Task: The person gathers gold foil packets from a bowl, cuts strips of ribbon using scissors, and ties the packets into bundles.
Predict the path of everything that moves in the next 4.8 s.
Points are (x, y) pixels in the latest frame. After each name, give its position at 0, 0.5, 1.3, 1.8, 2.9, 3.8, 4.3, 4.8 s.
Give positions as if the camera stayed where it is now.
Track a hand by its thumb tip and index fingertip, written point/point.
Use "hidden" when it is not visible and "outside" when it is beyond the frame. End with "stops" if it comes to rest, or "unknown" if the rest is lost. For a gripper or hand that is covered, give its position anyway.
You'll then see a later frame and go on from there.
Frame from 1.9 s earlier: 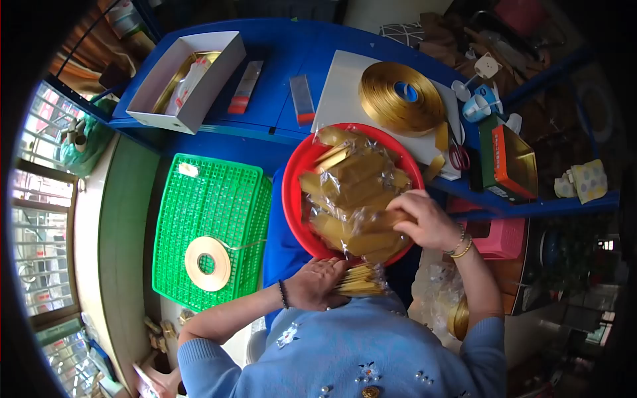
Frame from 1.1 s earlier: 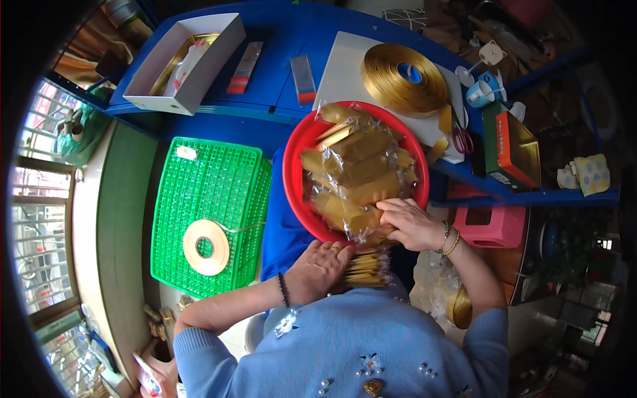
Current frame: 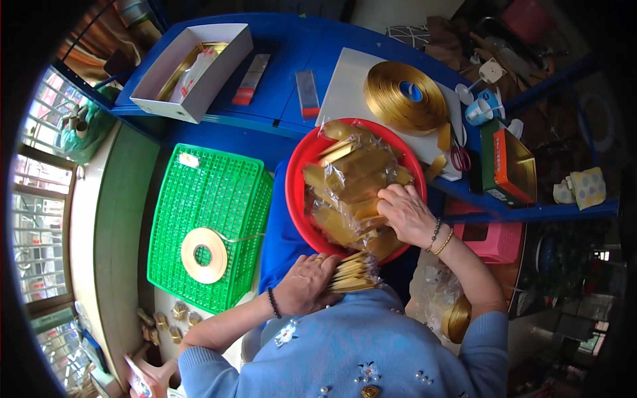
red plastic bowl of gold packets: (355, 191) (355, 191) (355, 191) (355, 191) (377, 177) (412, 79) (406, 83) (406, 83)
bundle of gold foil packets: (351, 274) (323, 278) (296, 292) (295, 290) (299, 271) (320, 234) (315, 238) (314, 243)
left hand: (337, 297)/(338, 260) (313, 304)/(311, 262) (289, 305)/(291, 277) (290, 312)/(288, 275) (295, 296)/(285, 269) (310, 255)/(307, 228) (313, 258)/(307, 225) (317, 258)/(306, 210)
right hand: (396, 218)/(385, 210) (391, 228)/(386, 214) (284, 279)/(279, 268) (287, 268)/(288, 264) (424, 226)/(419, 223) (461, 114)/(448, 121) (305, 255)/(311, 209) (322, 265)/(311, 207)

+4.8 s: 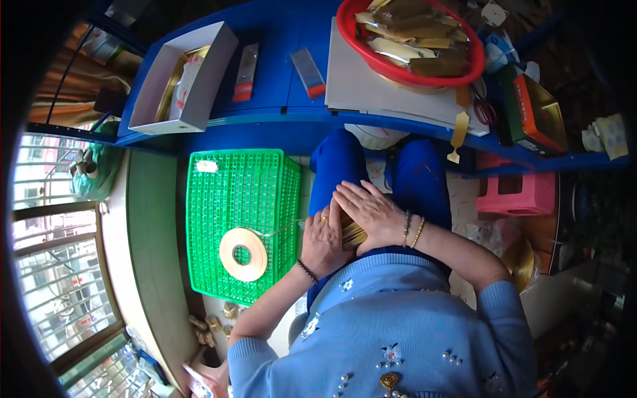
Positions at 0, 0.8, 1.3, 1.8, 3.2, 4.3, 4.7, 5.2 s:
bundle of gold foil packets: (348, 229) (335, 225) (336, 224) (354, 214) (334, 224) (344, 222) (345, 223) (338, 225)
left hand: (354, 244)/(334, 196) (296, 217)/(301, 189) (350, 235)/(311, 179) (355, 246)/(330, 191) (295, 211)/(308, 194) (346, 245)/(334, 186) (349, 240)/(329, 191) (338, 245)/(320, 195)
right hand: (360, 250)/(338, 193) (357, 245)/(343, 189) (353, 247)/(345, 197) (380, 207)/(379, 166) (354, 244)/(341, 189) (353, 244)/(342, 193) (351, 234)/(338, 195) (346, 235)/(336, 206)

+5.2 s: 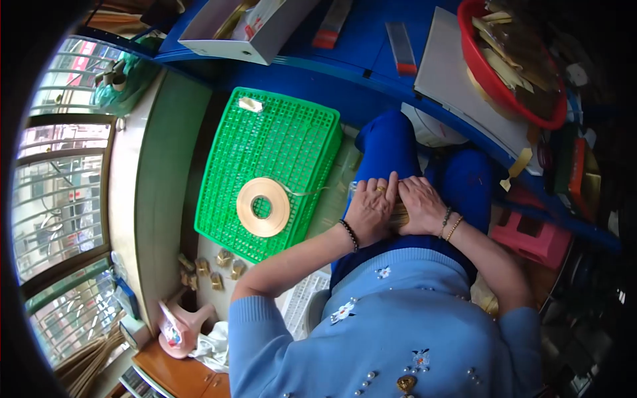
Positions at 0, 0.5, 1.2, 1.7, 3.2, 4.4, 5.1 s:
bundle of gold foil packets: (397, 211) (386, 190) (385, 188) (358, 191) (298, 210) (283, 193) (247, 220)
cream ribbon strip: (309, 192) (309, 192) (309, 192) (309, 192) hidden hidden (332, 173)
left hand: (391, 231)/(392, 174) (382, 209)/(374, 161) (380, 211)/(372, 169) (367, 216)/(348, 179) (296, 207)/(300, 201) (264, 203)/(287, 178) (242, 245)/(260, 186)
right hand: (400, 223)/(400, 190) (395, 200)/(389, 171) (397, 206)/(381, 152) (368, 207)/(343, 160) (401, 181)/(400, 166) (307, 146)/(303, 159) (344, 172)/(343, 170)

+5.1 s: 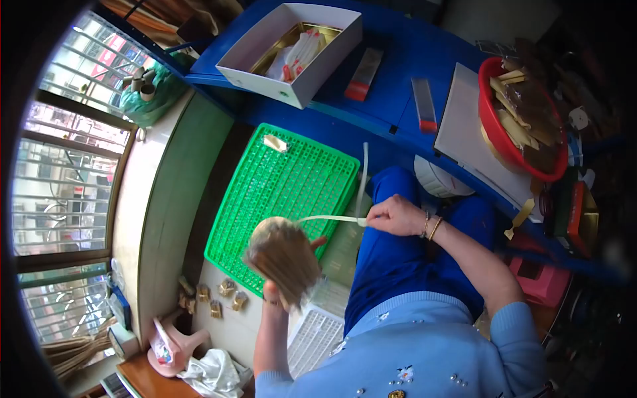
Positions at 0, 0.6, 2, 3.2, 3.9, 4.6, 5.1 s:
bundle of gold foil packets: (283, 261) (265, 235) (367, 264) (405, 227) (406, 217) (392, 178) (405, 176)
cream ribbon strip: (348, 219) (401, 217) (366, 238) (396, 269) (418, 255) (436, 198) (452, 210)
left hand: (278, 283)/(296, 230) (240, 261)/(274, 220) (348, 276)/(371, 229) (400, 250)/(391, 220) (403, 242)/(388, 211) (381, 185)/(388, 163) (423, 217)/(409, 181)
right hand: (371, 224)/(370, 222) (415, 201)/(414, 186) (376, 181)/(371, 180) (410, 245)/(407, 247) (423, 262)/(423, 267) (463, 199)/(460, 201) (447, 219)/(442, 219)

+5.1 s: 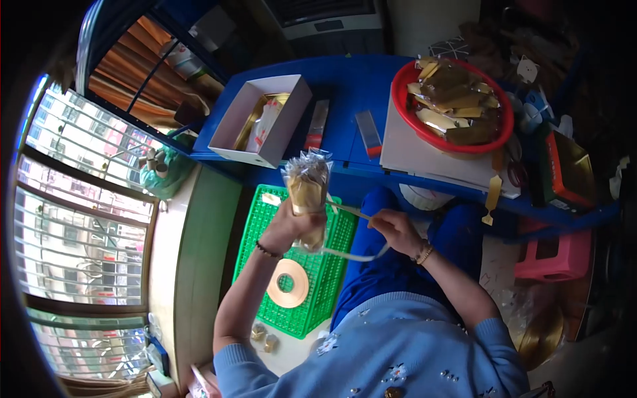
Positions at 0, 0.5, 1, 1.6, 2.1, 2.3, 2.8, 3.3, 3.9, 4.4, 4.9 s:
bundle of gold foil packets: (308, 199) (376, 231) (380, 232) (367, 171) (366, 133) (351, 123) (277, 141) (300, 142) (313, 157) (262, 150) (289, 176)
red-handled scissors: (516, 170) (516, 170) (516, 170) (514, 165) (518, 172) (522, 204) (391, 241) (383, 219) (366, 199) (377, 207) (339, 184)
cream ribbon strip: (353, 212) (345, 226) (389, 255) (374, 227) (365, 183) (346, 173) (268, 196) (324, 184) (339, 199) (286, 192) (304, 227)
left hand: (323, 222)/(320, 202) (376, 255)/(365, 234) (381, 254)/(363, 233) (366, 195)/(352, 169) (354, 153)/(351, 123) (337, 139)/(337, 107) (268, 167)/(270, 133) (310, 174)/(283, 140) (318, 191)/(296, 154) (268, 184)/(250, 152) (285, 213)/(304, 178)
right hand: (372, 222)/(370, 223) (366, 236)/(367, 247) (379, 267)/(386, 273) (514, 173)/(518, 169) (518, 173)/(523, 179) (520, 213)/(520, 211) (402, 267)/(408, 235) (388, 241)/(399, 214) (361, 209)/(369, 221) (386, 230)/(396, 215) (328, 220)/(333, 211)

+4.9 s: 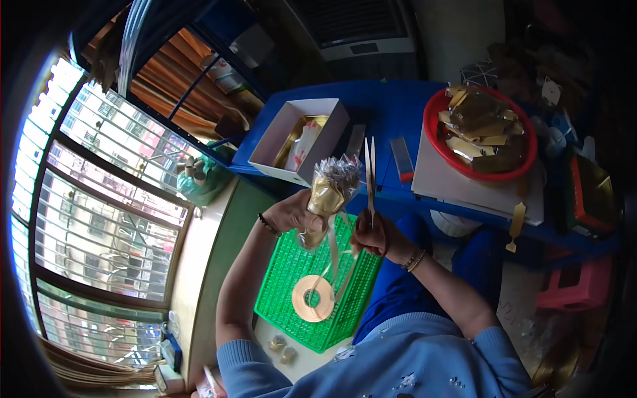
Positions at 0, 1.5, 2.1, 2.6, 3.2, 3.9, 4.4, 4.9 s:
bundle of gold foil packets: (326, 197) (276, 184) (382, 211) (403, 214) (449, 212) (445, 226) (443, 267) (445, 272)
red-handled scissors: (371, 207) (412, 226) (451, 186) (445, 188) (535, 203) stops
cream ribbon strip: (336, 244) (331, 195) (401, 238) (424, 244) (473, 232) (461, 257) (446, 246) (432, 236)
left hand: (321, 229)/(340, 200) (277, 208)/(272, 174) (381, 246)/(382, 204) (394, 211)/(403, 211) (452, 243)/(455, 220) (449, 252)/(438, 221) (450, 283)/(437, 264) (444, 255)/(446, 252)
right hand: (358, 239)/(364, 232) (419, 239)/(430, 230) (459, 194)/(463, 185) (449, 201)/(456, 196) (535, 210)/(541, 211) (470, 272)/(473, 272) (449, 255)/(450, 256) (447, 248)/(446, 245)

